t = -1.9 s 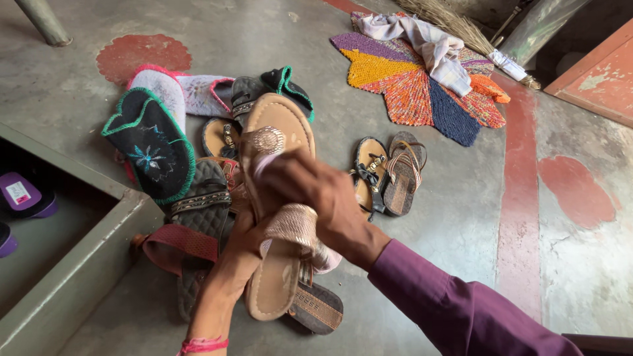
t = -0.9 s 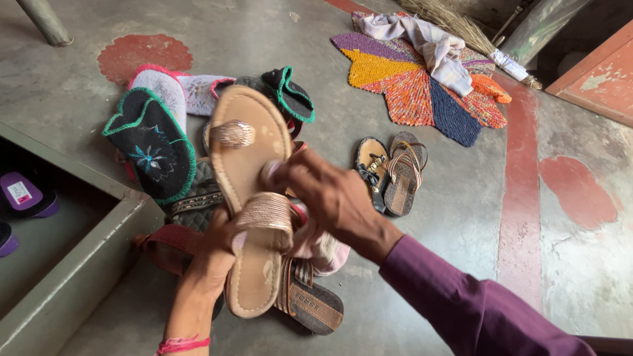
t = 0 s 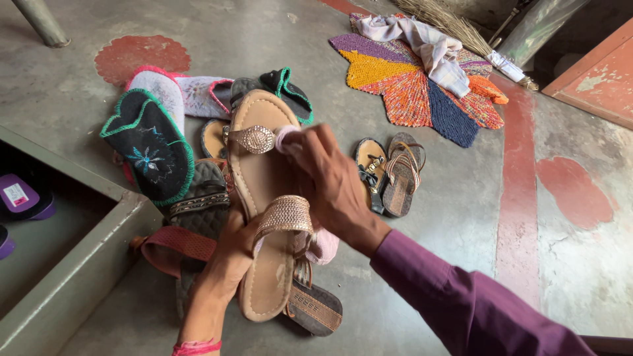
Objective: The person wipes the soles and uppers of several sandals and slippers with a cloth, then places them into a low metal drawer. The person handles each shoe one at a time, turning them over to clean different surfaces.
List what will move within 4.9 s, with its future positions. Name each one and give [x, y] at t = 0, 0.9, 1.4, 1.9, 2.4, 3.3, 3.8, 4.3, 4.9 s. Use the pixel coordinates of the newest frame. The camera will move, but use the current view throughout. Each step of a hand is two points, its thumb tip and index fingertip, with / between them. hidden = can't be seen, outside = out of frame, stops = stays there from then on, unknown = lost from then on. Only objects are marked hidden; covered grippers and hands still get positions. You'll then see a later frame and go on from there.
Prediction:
tan wedge sandal with rose-gold strap: [270, 205] [243, 197] [258, 210] [249, 202] [265, 215] [281, 152] [297, 161] [292, 153] [288, 150]
light pink cloth: [320, 240] [291, 215] [316, 222] [314, 241] [317, 222] [321, 227] [328, 240] [312, 232] [318, 229]
left hand: [268, 212]/[276, 209] [235, 213]/[245, 197] [252, 236]/[262, 208] [251, 229]/[259, 208] [266, 239]/[274, 205] [258, 153]/[263, 126] [294, 161]/[291, 138] [289, 128]/[280, 132] [271, 124]/[282, 145]
right hand: [296, 171]/[284, 143] [287, 210]/[280, 194] [279, 125]/[279, 105] [290, 163]/[290, 140] [291, 129]/[293, 116] [299, 128]/[296, 112] [315, 171]/[312, 140] [295, 177]/[308, 141] [300, 142]/[303, 124]

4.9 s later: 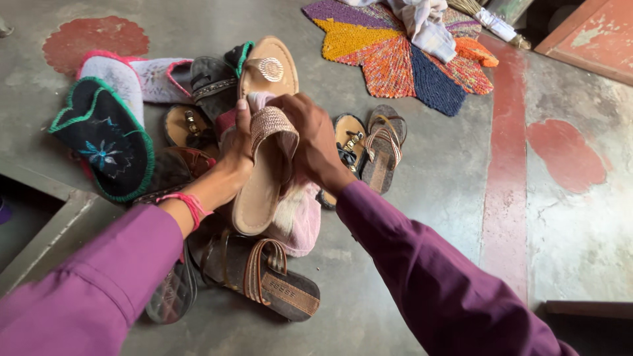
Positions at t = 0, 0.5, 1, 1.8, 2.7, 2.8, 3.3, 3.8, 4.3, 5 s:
tan wedge sandal with rose-gold strap: [266, 133] [241, 109] [237, 114] [238, 120] [230, 124] [224, 120] [176, 100] [195, 91] [194, 100] [208, 119]
light pink cloth: [297, 213] [291, 201] [283, 201] [292, 186] [282, 196] [285, 196] [248, 191] [295, 177] [254, 197] [267, 205]
left hand: [242, 107]/[261, 129] [210, 81]/[237, 89] [200, 86]/[228, 97] [200, 95]/[220, 93] [191, 93]/[233, 100] [181, 93]/[219, 101] [131, 94]/[179, 90] [153, 91]/[201, 93] [151, 93]/[197, 89] [173, 101]/[211, 106]
right hand: [271, 124]/[273, 105] [266, 108]/[252, 88] [248, 122]/[240, 106] [260, 88]/[263, 75] [246, 135]/[227, 102] [248, 125]/[237, 110] [250, 168]/[234, 146] [212, 159]/[203, 126] [235, 150]/[221, 132] [246, 139]/[248, 121]

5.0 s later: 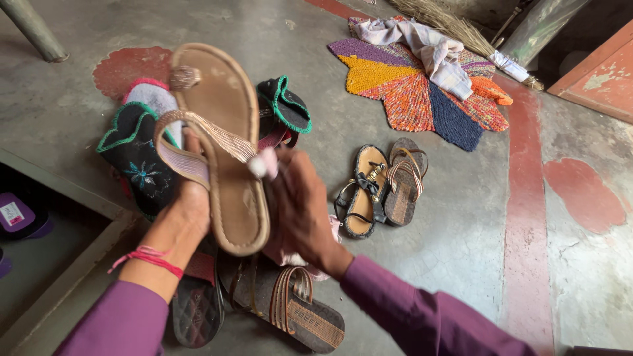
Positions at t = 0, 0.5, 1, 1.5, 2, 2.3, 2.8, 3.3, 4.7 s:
tan wedge sandal with rose-gold strap: [226, 148] [211, 157] [229, 182] [223, 170] [174, 140] [182, 136] [163, 131] [184, 129] outside
light pink cloth: [285, 242] [270, 214] [302, 235] [300, 235] [295, 219] [264, 225] [260, 243] [272, 266] [281, 274]
left hand: [195, 131]/[229, 135] [194, 139]/[223, 147] [213, 148]/[236, 157] [193, 132]/[221, 138] [143, 125]/[177, 120] [153, 116]/[177, 107] [136, 124]/[155, 111] [165, 117]/[176, 109] outside
right hand: [267, 176]/[271, 157] [257, 204]/[251, 184] [267, 124]/[269, 109] [260, 143]/[264, 126] [251, 251]/[245, 239] [257, 209]/[250, 190] [261, 228]/[256, 221] [221, 187]/[238, 139] outside

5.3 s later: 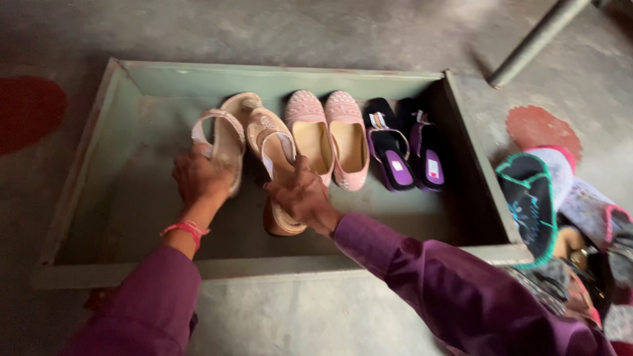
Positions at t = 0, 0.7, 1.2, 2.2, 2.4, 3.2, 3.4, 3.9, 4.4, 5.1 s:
tan wedge sandal with rose-gold strap: [275, 166] [259, 133] [262, 133] [262, 139] [261, 138] [266, 141] [266, 141] [266, 141] hidden hidden
left hand: [232, 163]/[204, 146] [251, 184]/[211, 151] [252, 187]/[213, 157] [240, 185]/[205, 158] [237, 177]/[209, 160] [257, 166]/[235, 134] [281, 152]/[274, 132] [421, 164]/[431, 156] [552, 230]/[566, 233] [547, 339]/[556, 318]
right hand: [268, 188]/[292, 159] [251, 160]/[271, 138] [251, 158]/[264, 139] [245, 155]/[264, 145] [244, 156]/[264, 141] [270, 168]/[283, 146] [288, 155]/[299, 140] [428, 175]/[427, 166] [558, 244]/[551, 237] outside/[611, 350]

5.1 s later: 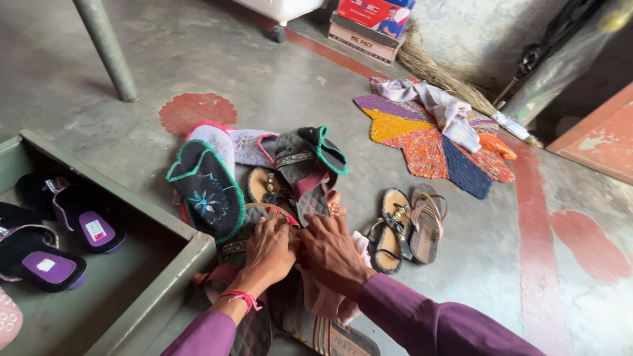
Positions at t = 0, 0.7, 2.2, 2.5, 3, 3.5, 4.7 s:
light pink cloth: [334, 292] [334, 292] [351, 254] [355, 215] [327, 228] [322, 235] [313, 253]
grey quilted sandal with maroon strap: [303, 173] [291, 170] [278, 198] [297, 211] [296, 223] [286, 221] [279, 220]
left hand: [291, 249]/[287, 229] [286, 240]/[284, 215] [285, 199]/[290, 197] [283, 193]/[290, 196] [275, 211]/[272, 204] [256, 208]/[269, 206] [257, 204]/[256, 194]
right hand: [300, 256]/[297, 231] [285, 216]/[320, 183] [364, 224]/[356, 216] [356, 176]/[363, 163] [304, 223]/[304, 196] [299, 248]/[291, 224] [292, 243]/[278, 221]

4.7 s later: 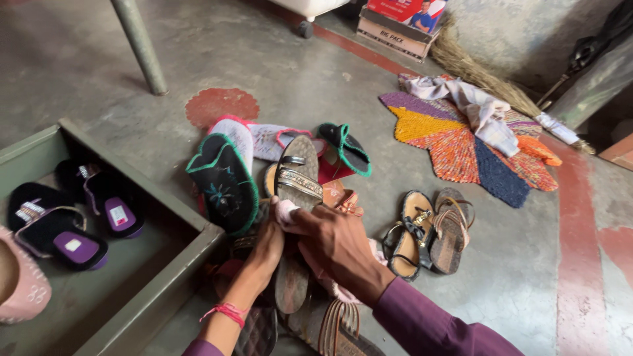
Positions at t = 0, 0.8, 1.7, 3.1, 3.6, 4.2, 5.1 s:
light pink cloth: [321, 255] [314, 265] [257, 326] outside outside outside [318, 320]
grey quilted sandal with maroon strap: [295, 220] [262, 200] [79, 319] outside outside outside [164, 253]
left hand: [273, 203]/[275, 193] [222, 200]/[236, 198] outside/[69, 309] outside outside outside [94, 278]/[145, 243]
right hand: [305, 243]/[292, 220] [279, 286]/[274, 260] outside outside outside outside outside/[204, 338]

